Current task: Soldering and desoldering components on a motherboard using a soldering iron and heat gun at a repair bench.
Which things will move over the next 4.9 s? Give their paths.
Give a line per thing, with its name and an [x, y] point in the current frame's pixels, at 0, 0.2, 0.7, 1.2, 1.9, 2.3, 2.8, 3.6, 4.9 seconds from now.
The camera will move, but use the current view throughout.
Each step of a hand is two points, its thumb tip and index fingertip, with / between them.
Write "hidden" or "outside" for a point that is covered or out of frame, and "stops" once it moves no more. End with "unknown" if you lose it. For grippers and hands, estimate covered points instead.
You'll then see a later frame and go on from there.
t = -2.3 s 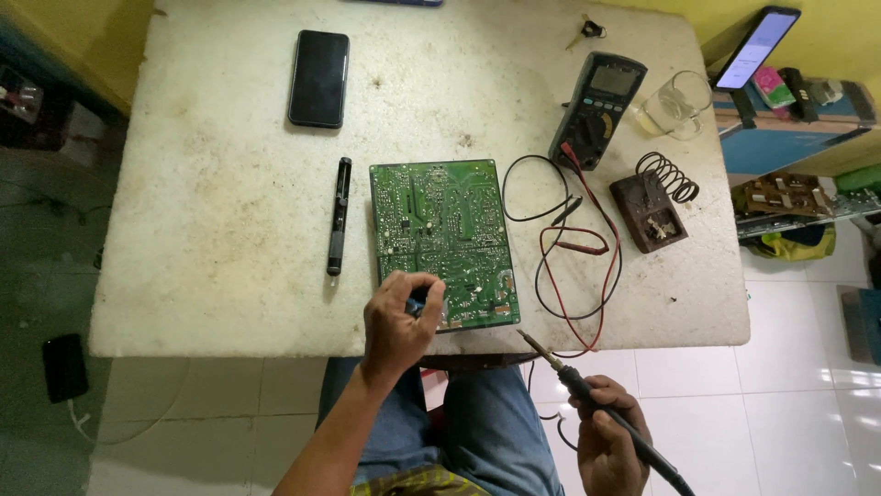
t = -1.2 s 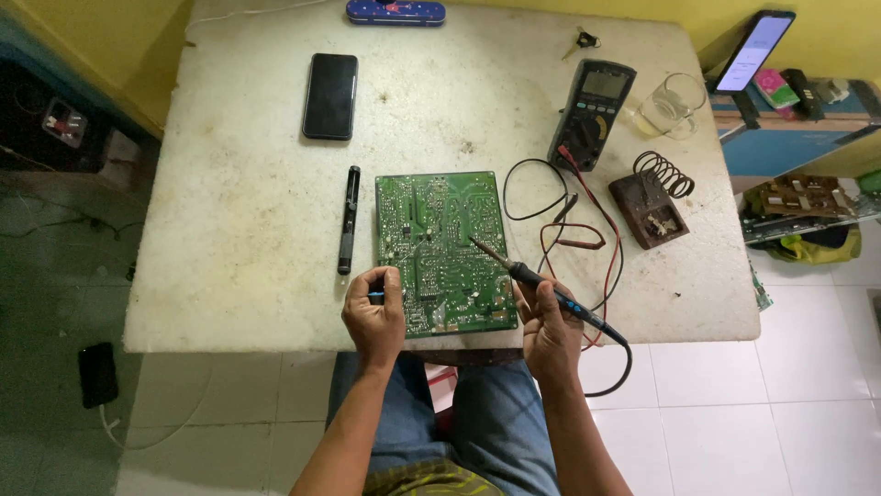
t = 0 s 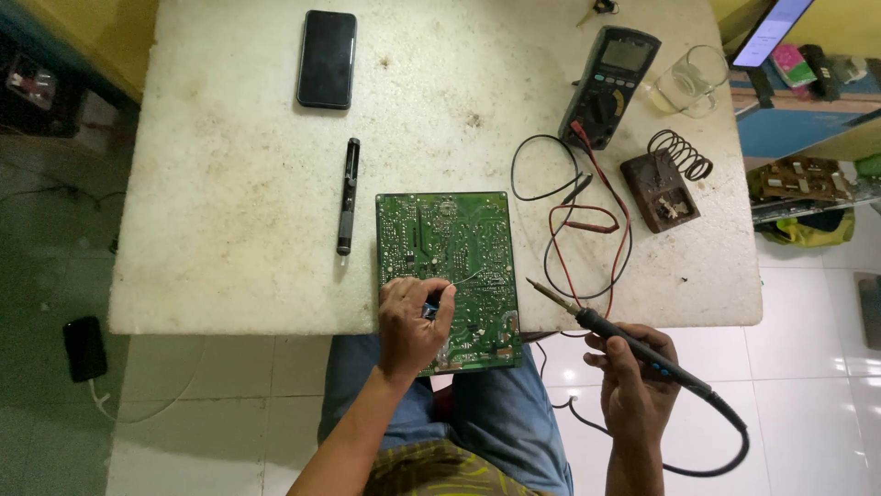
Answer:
soldering iron: [615, 336] [607, 333] [580, 335] [555, 327] stops
right hand: [615, 339]/[626, 329] [599, 345]/[613, 328] [566, 339]/[582, 328] [544, 323]/[552, 316] [539, 323]/[547, 315] [539, 324]/[546, 315] [542, 327]/[550, 317] stops

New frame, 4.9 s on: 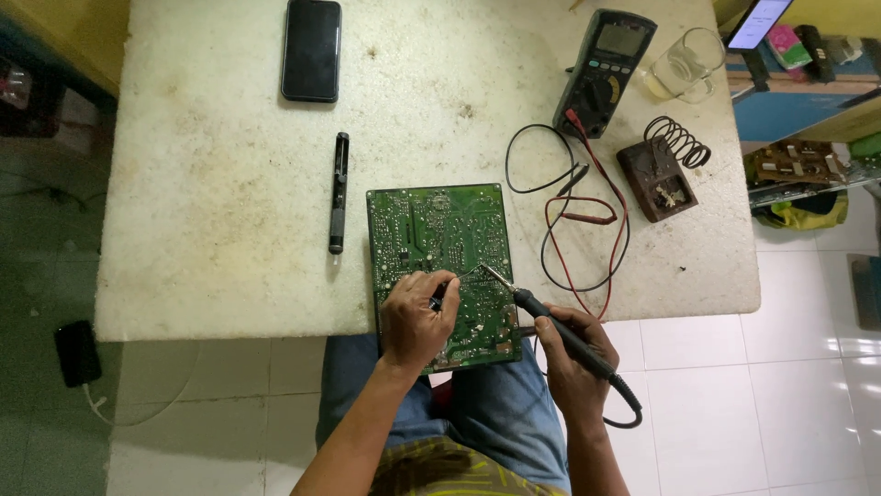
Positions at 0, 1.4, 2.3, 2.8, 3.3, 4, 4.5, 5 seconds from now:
soldering iron: [551, 322] [557, 327] [535, 319] [538, 317] [531, 314] [533, 313] [563, 335] [554, 344]
small blue spool of solder wire: [436, 299] [423, 301] [422, 303] [421, 300] [422, 296] [423, 296] [423, 316] [435, 325]
left hand: [454, 283]/[455, 282] [439, 282]/[440, 279] [437, 284]/[438, 281] [436, 281]/[437, 277] [437, 276]/[438, 272] [437, 275]/[438, 273] [441, 297]/[442, 295] [450, 309]/[451, 308]
right hand: [542, 321]/[550, 315] [551, 327]/[560, 322] [524, 319]/[533, 309] [529, 315]/[538, 306] [523, 310]/[530, 302] [524, 309]/[531, 300] [558, 334]/[567, 326] [549, 345]/[556, 339]

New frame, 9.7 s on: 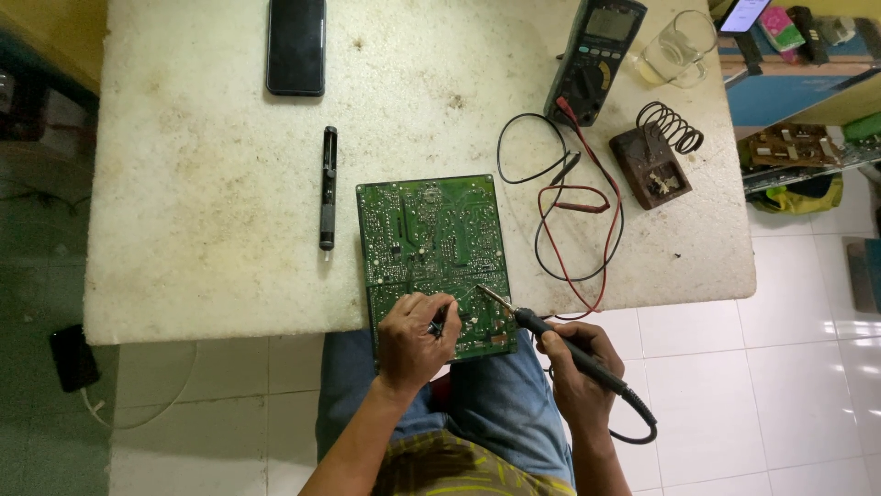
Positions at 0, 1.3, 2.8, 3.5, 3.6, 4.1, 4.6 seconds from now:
right hand: [550, 335]/[557, 334] [568, 333]/[572, 331] [564, 331]/[566, 329] stops

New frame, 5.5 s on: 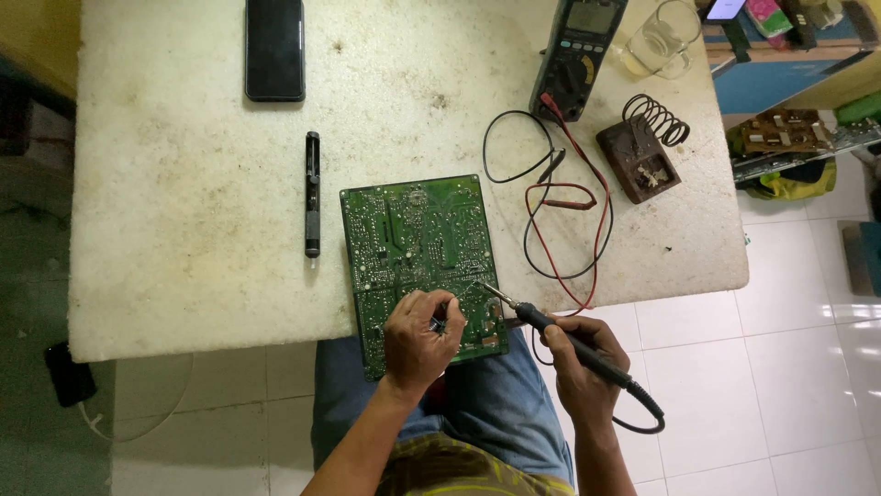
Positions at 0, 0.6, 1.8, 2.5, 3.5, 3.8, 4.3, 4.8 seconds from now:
soldering iron: [553, 332] [552, 331] [553, 334] [555, 334] [557, 333] [558, 332] [562, 333] [771, 339]
right hand: [554, 328]/[557, 327] [550, 328]/[554, 324] [552, 332]/[556, 330] [554, 331]/[559, 329] [558, 330]/[561, 328] [557, 328]/[561, 326] [563, 329]/[566, 322] [776, 370]/[796, 366]

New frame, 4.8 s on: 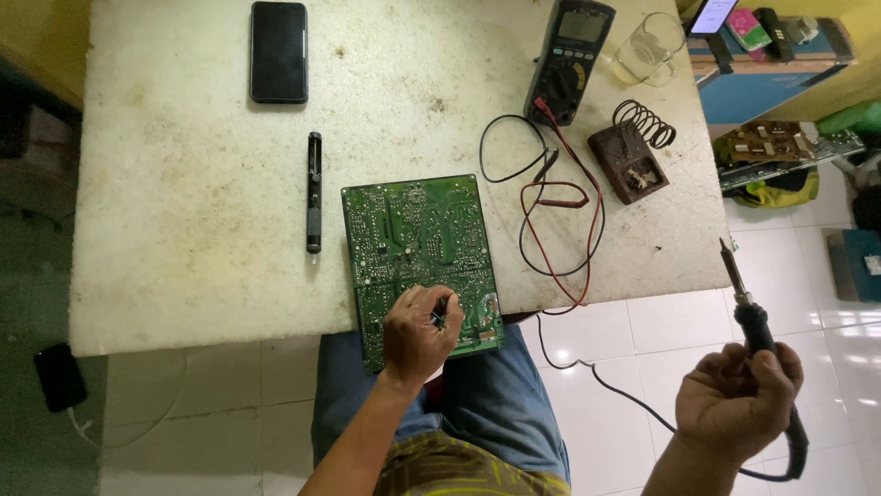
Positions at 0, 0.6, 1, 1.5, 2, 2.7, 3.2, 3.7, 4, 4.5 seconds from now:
soldering iron: [754, 328] [562, 328] [551, 327] [549, 327] [549, 326] [549, 326] [550, 323] [550, 323] [550, 323] [559, 326]
right hand: [760, 358]/[778, 354] [550, 328]/[558, 318] [539, 326]/[548, 318] [538, 328]/[547, 318] [539, 327]/[548, 317] [536, 326]/[548, 316] [539, 323]/[548, 313] [539, 322]/[547, 314] [539, 323]/[546, 315] [551, 329]/[562, 321]

